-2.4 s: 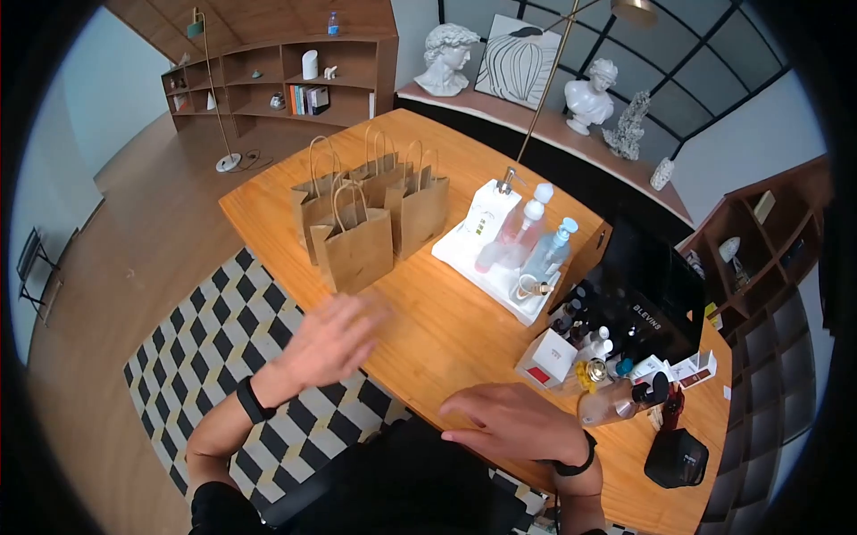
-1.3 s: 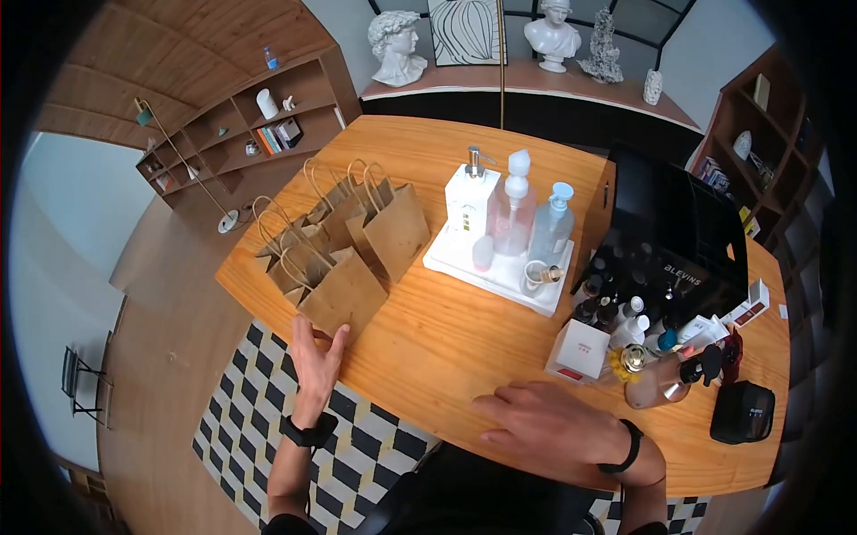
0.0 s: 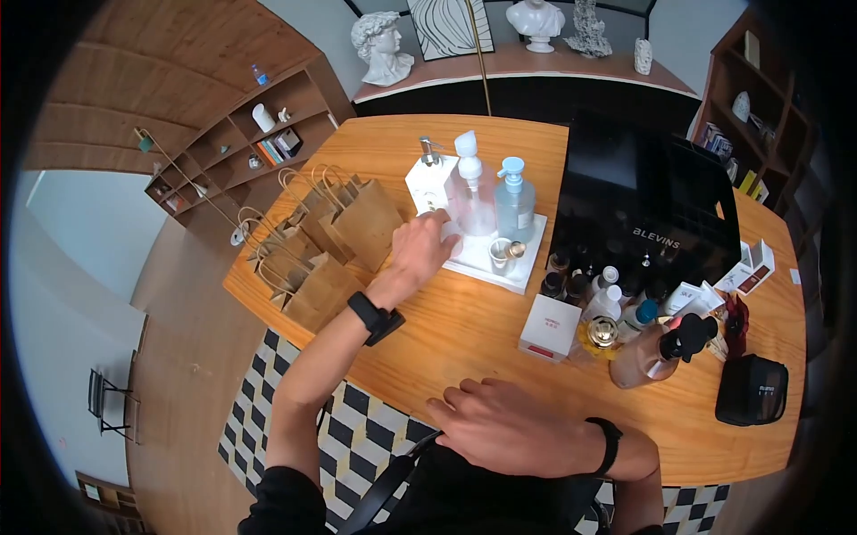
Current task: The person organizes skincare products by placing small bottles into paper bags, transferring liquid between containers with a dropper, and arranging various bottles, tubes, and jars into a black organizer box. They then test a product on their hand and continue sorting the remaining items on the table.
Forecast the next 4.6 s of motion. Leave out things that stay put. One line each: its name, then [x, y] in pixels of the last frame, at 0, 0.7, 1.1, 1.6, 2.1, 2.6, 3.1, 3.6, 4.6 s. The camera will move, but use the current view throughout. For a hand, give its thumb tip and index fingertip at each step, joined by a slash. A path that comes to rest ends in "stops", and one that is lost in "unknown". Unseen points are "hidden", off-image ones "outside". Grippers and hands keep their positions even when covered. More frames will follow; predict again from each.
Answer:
brown paper bag: [316, 292] [316, 292] [316, 292] [316, 292] [333, 296] [353, 363] [372, 373] [398, 378] [333, 357]
frosted squeeze tube with pink cap: [453, 242] [423, 282] [443, 279] stops
left hand: [456, 240]/[444, 222] [423, 284]/[412, 269] [440, 283]/[433, 265] [327, 352]/[315, 346] [330, 330]/[316, 317] [353, 393]/[339, 384] [374, 399]/[328, 359] [393, 407]/[366, 389] [318, 375]/[294, 361]
right hand: [440, 438]/[451, 415] [443, 423]/[453, 401] [441, 423]/[451, 403] [439, 432]/[441, 407] [435, 435]/[433, 409] [400, 387]/[365, 372] [396, 428]/[374, 392] [412, 408]/[398, 395] [443, 366]/[441, 337]

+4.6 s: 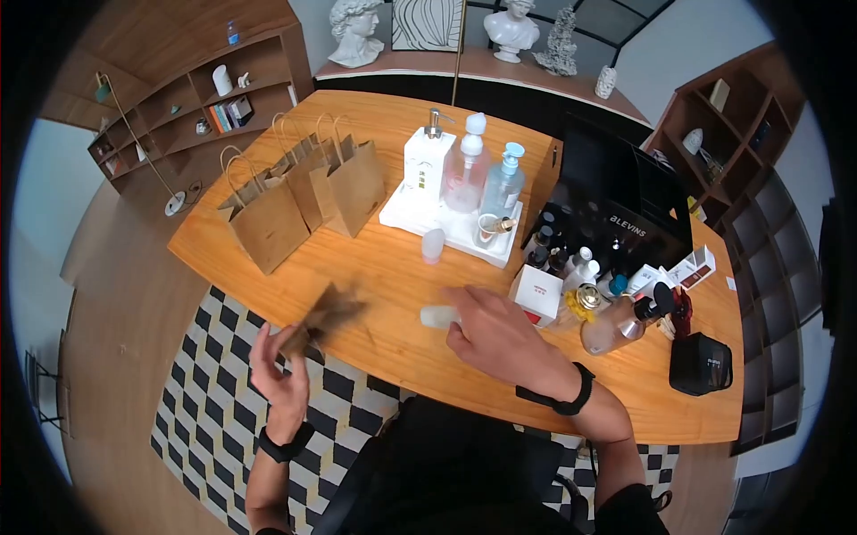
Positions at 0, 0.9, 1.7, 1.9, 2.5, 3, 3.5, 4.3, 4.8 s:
brown paper bag: [321, 321] [350, 309] [353, 288] stops
brown paper bag: [268, 225] [268, 225] [268, 225] [268, 225] [268, 225] [268, 225] [270, 244] [417, 341] [443, 354]
small bottle with pink spray top: [438, 316] [453, 252] [454, 242] stops
left hand: [297, 344]/[272, 326] [360, 350]/[329, 308] [354, 323]/[318, 276] [327, 324]/[295, 284] [360, 341]/[334, 295] [251, 247]/[230, 245] [244, 281]/[241, 286] [376, 380]/[367, 331] [394, 375]/[399, 338]
right hand: [455, 324]/[450, 296] [462, 253]/[463, 242] [464, 302]/[462, 277] [445, 360]/[446, 333] [443, 361]/[447, 336] [444, 365]/[441, 333] [447, 341]/[444, 316] [453, 363]/[442, 338] [452, 381]/[435, 365]

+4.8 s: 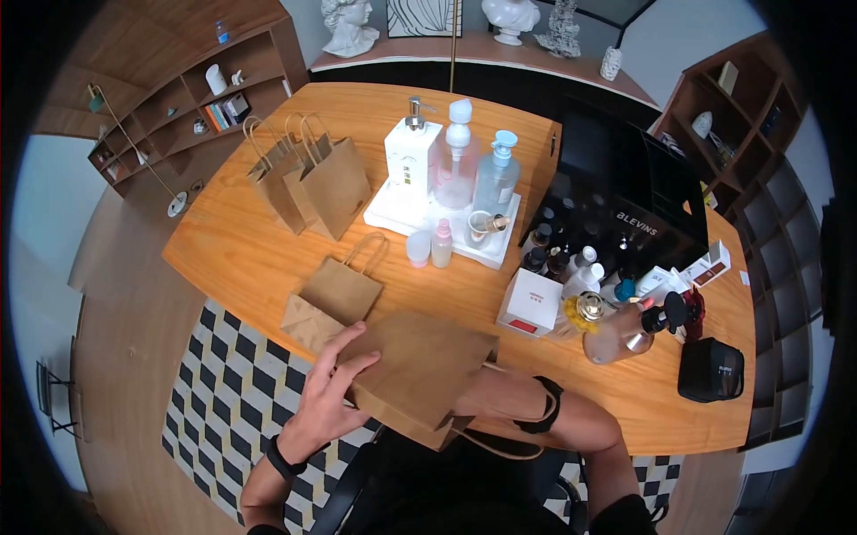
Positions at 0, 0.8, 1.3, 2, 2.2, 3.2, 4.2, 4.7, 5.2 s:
brown paper bag: [422, 374] [321, 326] [277, 269] [325, 300] stops
brown paper bag: [332, 187] [332, 187] [332, 187] [332, 187] [332, 187] [332, 187] [336, 186] [349, 268] [398, 350]
small frosted bottle with pink cap: hidden [427, 330] [437, 336] [429, 319] [430, 295] [465, 256] stops
left hand: [375, 391]/[376, 356] [333, 361]/[301, 326] [263, 335]/[260, 295] [343, 338]/[296, 286] [344, 344]/[302, 296] [347, 342]/[308, 298] [323, 202]/[309, 213] [312, 297]/[294, 313] [367, 387]/[360, 372]
right hand: [436, 398]/[418, 381] [458, 343]/[446, 314] [458, 350]/[452, 323] [443, 329]/[444, 314] [440, 310]/[443, 293] [480, 250]/[494, 231] [469, 300]/[487, 260] [478, 300]/[485, 279] [462, 367]/[447, 346]

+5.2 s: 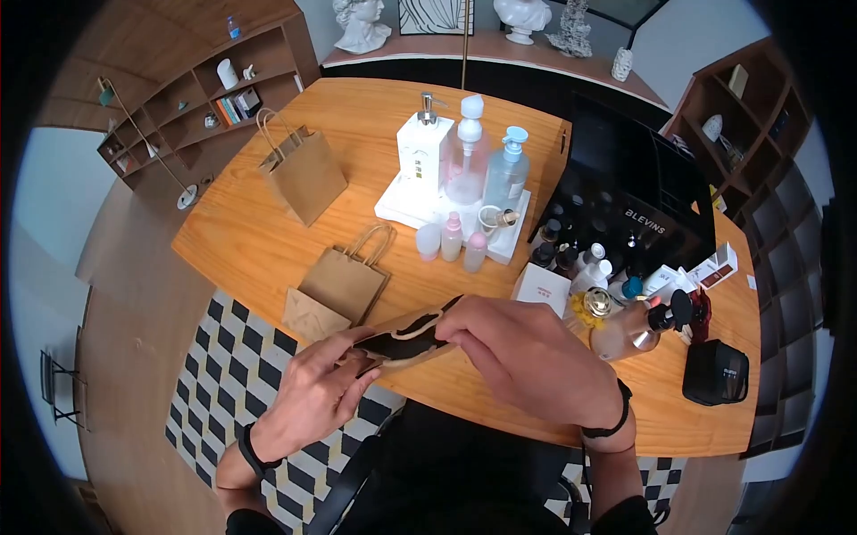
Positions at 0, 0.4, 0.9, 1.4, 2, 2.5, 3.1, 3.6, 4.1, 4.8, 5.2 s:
brown paper bag: [406, 340] [427, 353] [445, 349] [445, 352] [446, 360] [412, 330] [264, 247] [330, 287] [332, 297] [320, 292] [321, 292]
frosted squeeze tube with pink cap: hidden hidden hidden hidden hidden [565, 317] [509, 323] [493, 320] [462, 275] [450, 277] [440, 264]
left hand: [373, 377]/[368, 361] [379, 388]/[376, 366] [405, 387]/[381, 368] [409, 381]/[399, 373] [414, 385]/[413, 340] [375, 352]/[366, 338] [251, 307]/[245, 282] [356, 326]/[323, 280] [351, 344]/[318, 291] [349, 339]/[318, 282] [339, 340]/[301, 275]
right hand: [469, 356]/[455, 335] [463, 383]/[430, 344] [477, 397]/[461, 359] [468, 387]/[444, 364] [453, 395]/[430, 367] [553, 337]/[562, 300] [507, 337]/[516, 315] [490, 331]/[504, 314] [453, 280]/[465, 267] [453, 285]/[453, 269] [458, 270]/[451, 249]

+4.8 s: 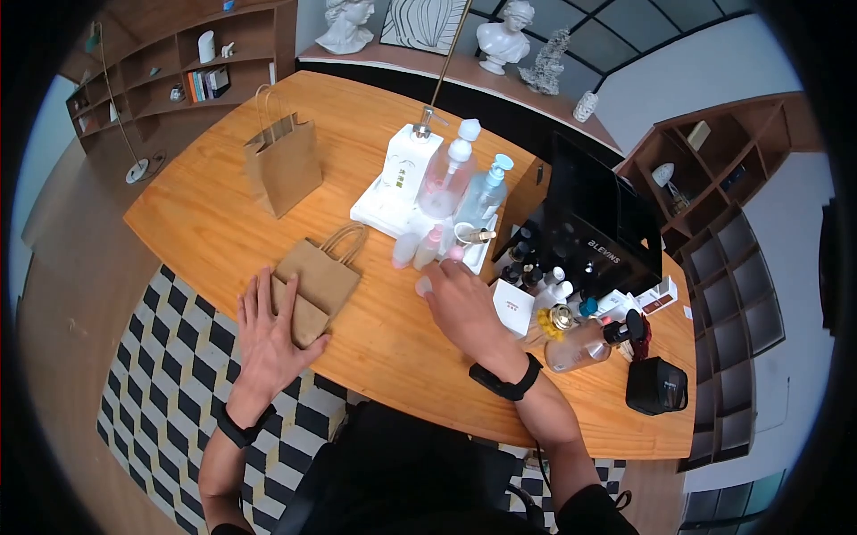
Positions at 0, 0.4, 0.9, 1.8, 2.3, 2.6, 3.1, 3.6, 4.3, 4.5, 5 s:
brown paper bag: [284, 165] [284, 165] [284, 165] [371, 291] [406, 363] [413, 377] [416, 385] [361, 329] [319, 288] stops
small frosted bottle with pink cap: hidden hidden hidden hidden hidden hidden hidden [497, 320] [461, 347] [463, 342] [427, 315]
left hand: [318, 340]/[292, 278] [310, 340]/[279, 267] [257, 210]/[241, 194] [312, 327]/[306, 315] [356, 397]/[359, 382] [375, 413]/[352, 359] [376, 402]/[372, 358] [342, 379]/[331, 343] [323, 329]/[322, 307] [333, 335]/[317, 300] [326, 337]/[290, 275]
right hand: [429, 293]/[431, 278] [438, 279]/[434, 259] [473, 281]/[483, 258] [520, 282]/[520, 264] [458, 360]/[454, 343] [461, 396]/[435, 366] [447, 405]/[424, 377] [531, 330]/[523, 309] [493, 351]/[483, 335] [493, 345]/[483, 327] [442, 322]/[434, 302]

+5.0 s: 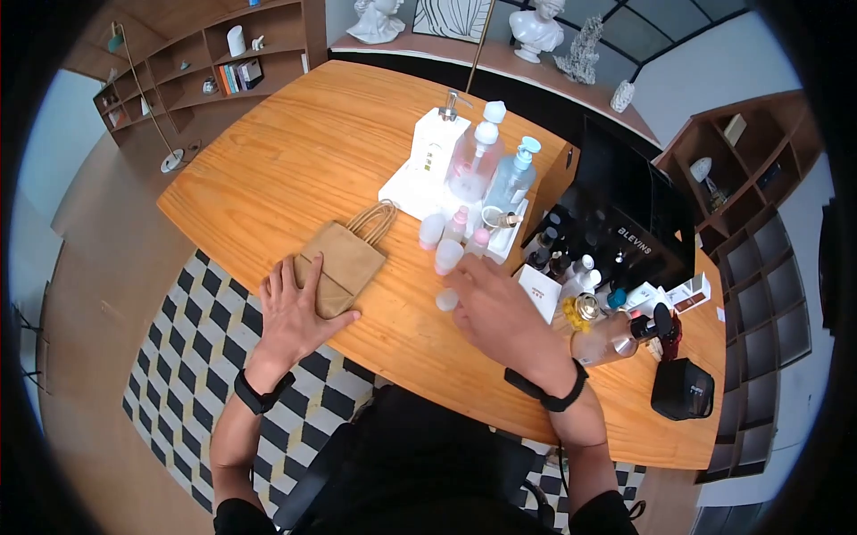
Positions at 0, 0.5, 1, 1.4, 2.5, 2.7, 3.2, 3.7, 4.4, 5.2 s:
brown paper bag: [337, 269] [322, 267] [321, 265] [328, 263] [479, 327] stops
small frosted bottle with pink cap: [449, 298] [410, 259] [420, 250] stops
small glass beaker with dropper: [494, 221] [494, 221] [494, 221] [494, 221] [494, 221] [494, 221] [498, 224] [493, 220] [512, 239] [485, 276]
left hand: [347, 317]/[315, 254] [345, 311]/[315, 253] [344, 310]/[314, 251] [345, 311]/[312, 253] [434, 328]/[445, 304] [482, 270]/[493, 250] [490, 231]/[496, 200] [487, 228]/[490, 199] [509, 255]/[507, 223] [483, 285]/[483, 257]
right hand: [461, 305]/[453, 284] [419, 259]/[413, 247] [451, 236]/[444, 220] [471, 264]/[473, 252] [515, 393]/[516, 367] [517, 399]/[514, 376] [526, 409]/[522, 383] [532, 409]/[528, 377] [532, 412]/[522, 374] [526, 407]/[513, 371]

